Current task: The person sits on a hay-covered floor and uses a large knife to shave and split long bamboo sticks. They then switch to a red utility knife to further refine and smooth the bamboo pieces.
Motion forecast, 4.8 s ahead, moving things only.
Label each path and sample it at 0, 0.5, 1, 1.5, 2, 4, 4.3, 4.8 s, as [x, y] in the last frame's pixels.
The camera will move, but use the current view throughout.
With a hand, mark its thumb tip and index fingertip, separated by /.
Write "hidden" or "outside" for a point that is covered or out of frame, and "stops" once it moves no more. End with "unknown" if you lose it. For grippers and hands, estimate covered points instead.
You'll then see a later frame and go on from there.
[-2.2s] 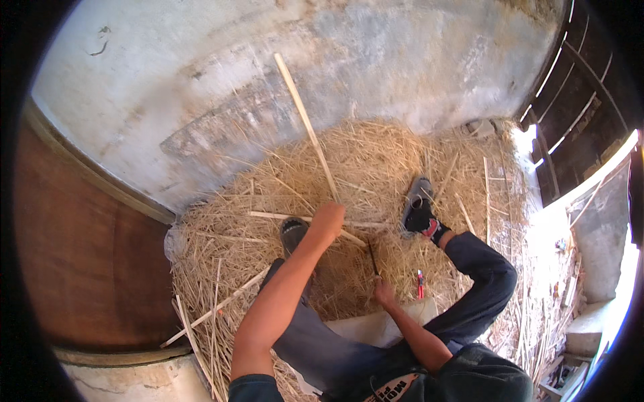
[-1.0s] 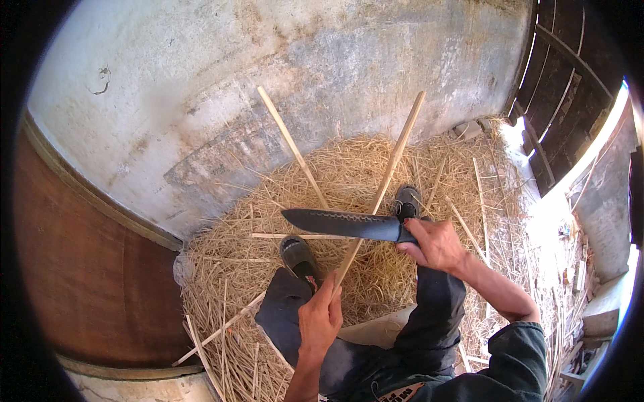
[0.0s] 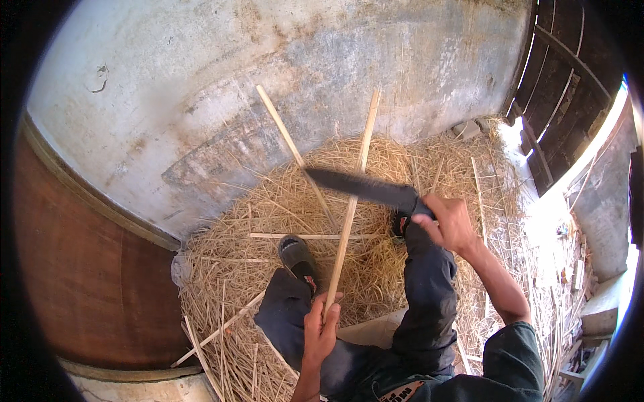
large black knife: [374, 191] [366, 190] [372, 201] [439, 122] [411, 132] [451, 131] [449, 121] [370, 230]
flat bamboo strip with a node: [351, 209] [367, 209] [360, 215] [369, 213] [373, 214] [381, 214] [391, 216] [371, 212]
left hand: [336, 305]/[339, 295] [342, 307]/[342, 295] [348, 308]/[350, 300] [354, 318]/[365, 314] [360, 320]/[370, 315] [362, 299]/[371, 301] [363, 301]/[373, 308] [357, 294]/[369, 302]
right hand: [414, 219]/[424, 205] [403, 226]/[421, 215] [401, 204]/[417, 198] [440, 167]/[428, 173] [393, 205]/[396, 185] [413, 192]/[430, 184] [423, 179]/[431, 176] [408, 253]/[420, 238]

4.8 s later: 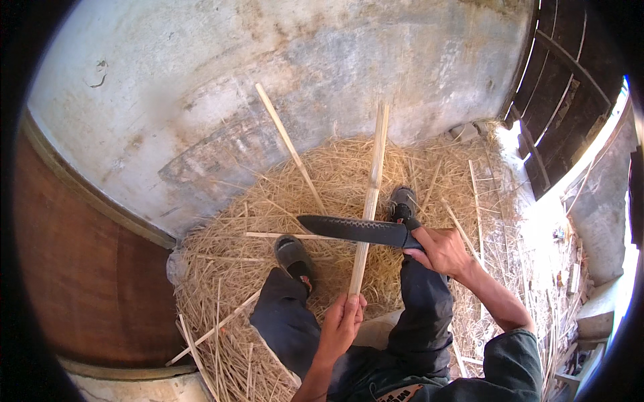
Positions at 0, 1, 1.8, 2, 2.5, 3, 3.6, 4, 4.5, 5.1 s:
large black knife: [366, 231] [444, 128] [349, 234] [442, 155] [432, 150] [408, 193] [384, 253] [374, 232] [366, 208] [362, 199]
flat bamboo strip with a node: [368, 213] [365, 227] [365, 212] [366, 222] [391, 230] [359, 260] [334, 216] [339, 213] stops
left hand: [353, 295]/[365, 303] [349, 311]/[352, 325] [353, 297]/[353, 317] [349, 310]/[348, 330] [362, 313]/[359, 311] [325, 346]/[316, 329] [325, 198]/[324, 196] [331, 196]/[328, 195] [333, 191]/[329, 189] [326, 190]/[321, 190]
right hand: [404, 254]/[417, 240] [456, 158]/[464, 159] [392, 248]/[404, 234] [439, 162]/[442, 168] [410, 187]/[419, 192] [399, 192]/[393, 195] [383, 262]/[376, 269] [375, 251]/[370, 259] [373, 223]/[366, 233] [371, 219]/[370, 227]

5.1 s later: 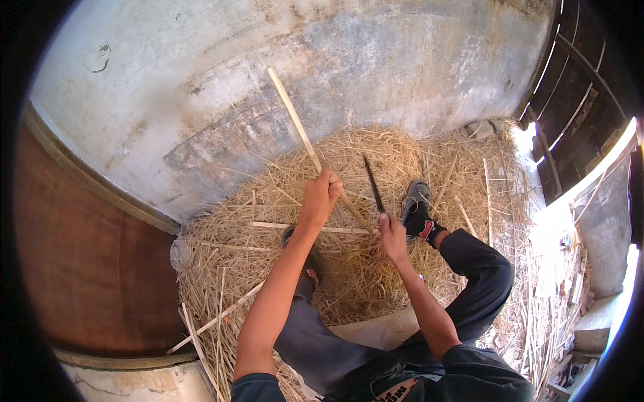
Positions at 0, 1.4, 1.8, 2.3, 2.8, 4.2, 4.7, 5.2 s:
large black knife: [376, 193] [391, 227] [435, 181] [447, 177] [460, 171] [372, 225] [386, 186] [375, 191]
flat bamboo strip with a node: [349, 204] [323, 211] [338, 242] [353, 248] [369, 241] [345, 199] [334, 199] [326, 200]
left hand: [340, 182]/[335, 182] [300, 196]/[296, 194] [266, 300]/[258, 298] [280, 339]/[268, 336] [288, 336]/[293, 314] [336, 185]/[339, 180] [324, 181]/[325, 178] [317, 182]/[313, 179]
right hand: [385, 215]/[383, 222] [386, 253]/[385, 259] [405, 208]/[412, 214] [401, 206]/[418, 209] [410, 213]/[428, 211] [376, 245]/[371, 250] [380, 215]/[374, 216] [375, 218]/[368, 222]

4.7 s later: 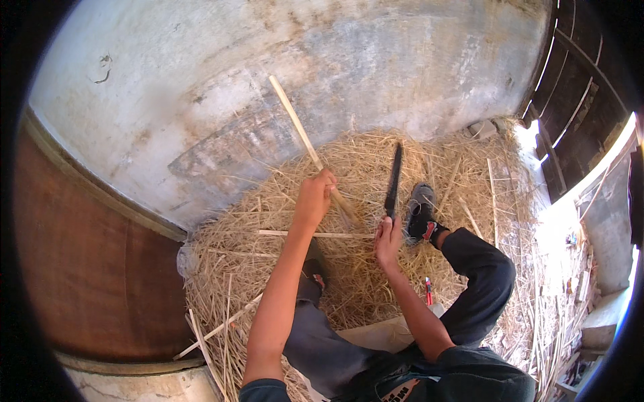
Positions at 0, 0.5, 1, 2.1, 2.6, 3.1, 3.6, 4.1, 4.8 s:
large black knife: [393, 189] [383, 194] [385, 208] [374, 193] [368, 231] [361, 212] [363, 215] [364, 243] [467, 181]
flat bamboo strip with a node: [342, 203] [335, 204] [333, 205] [328, 214] [330, 210] [328, 211] [331, 208] [325, 209] [390, 242]
left hand: [331, 185]/[333, 182] [325, 186]/[321, 184] [327, 187]/[324, 183] [316, 196]/[313, 194] [320, 197]/[318, 193] [318, 197]/[315, 194] [323, 192]/[320, 189] [318, 196]/[315, 194] [309, 324]/[301, 334]
right hand: [388, 218]/[382, 219] [383, 222]/[376, 226] [388, 228]/[380, 236] [377, 220]/[367, 233] [372, 250]/[366, 261] [365, 230]/[361, 241] [363, 232]/[361, 245] [366, 261]/[365, 274] [440, 201]/[445, 207]

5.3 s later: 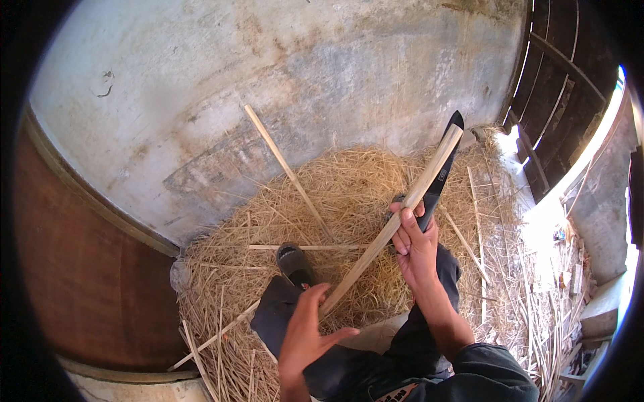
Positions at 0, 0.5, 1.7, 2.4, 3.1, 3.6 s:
large black knife: [439, 179] [428, 226] [438, 149] [438, 151] [406, 162] [450, 144]
flat bamboo strip with a node: [391, 227] [370, 207] [390, 229] [374, 220] [372, 240] [332, 223]
left hand: [352, 324]/[325, 287] [336, 292]/[347, 302] [356, 300]/[352, 301] [349, 299]/[359, 308] [352, 307]/[347, 309] [333, 294]/[350, 297]
right hand: [409, 210]/[417, 212] [419, 235]/[419, 230] [404, 209]/[418, 199] [427, 220]/[423, 217] [428, 204]/[436, 199] [441, 192]/[441, 200]

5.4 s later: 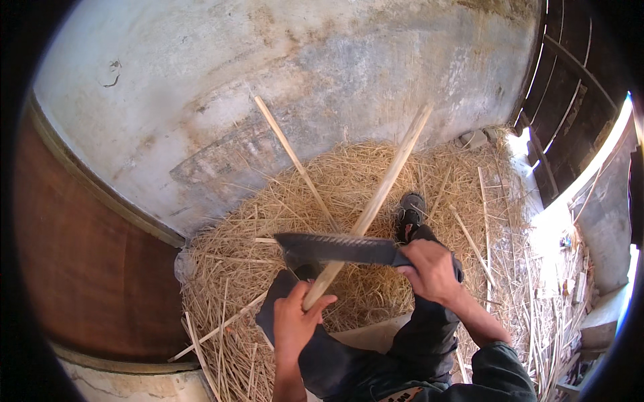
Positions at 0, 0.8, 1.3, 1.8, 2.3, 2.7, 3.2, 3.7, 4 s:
large black knife: [352, 250] [366, 198] [347, 245] [386, 162] [468, 220] [455, 285] [446, 283] stops
flat bamboo strip with a node: [370, 209] [368, 205] [373, 208] [364, 214] [332, 199] [336, 176] [374, 184] [368, 183] [367, 182]
left hand: [328, 297]/[315, 299] [351, 288]/[345, 301] [352, 293]/[352, 307] [348, 302]/[346, 314] [324, 290]/[328, 311] [327, 279]/[330, 296] [351, 281]/[353, 291] stops
right hand: [401, 264]/[413, 246] [389, 241]/[404, 226] [392, 241]/[408, 228] [413, 195]/[425, 197] [467, 238]/[471, 243] [453, 301]/[461, 296] [417, 304]/[419, 297] [420, 298]/[421, 294] [425, 295]/[432, 288]

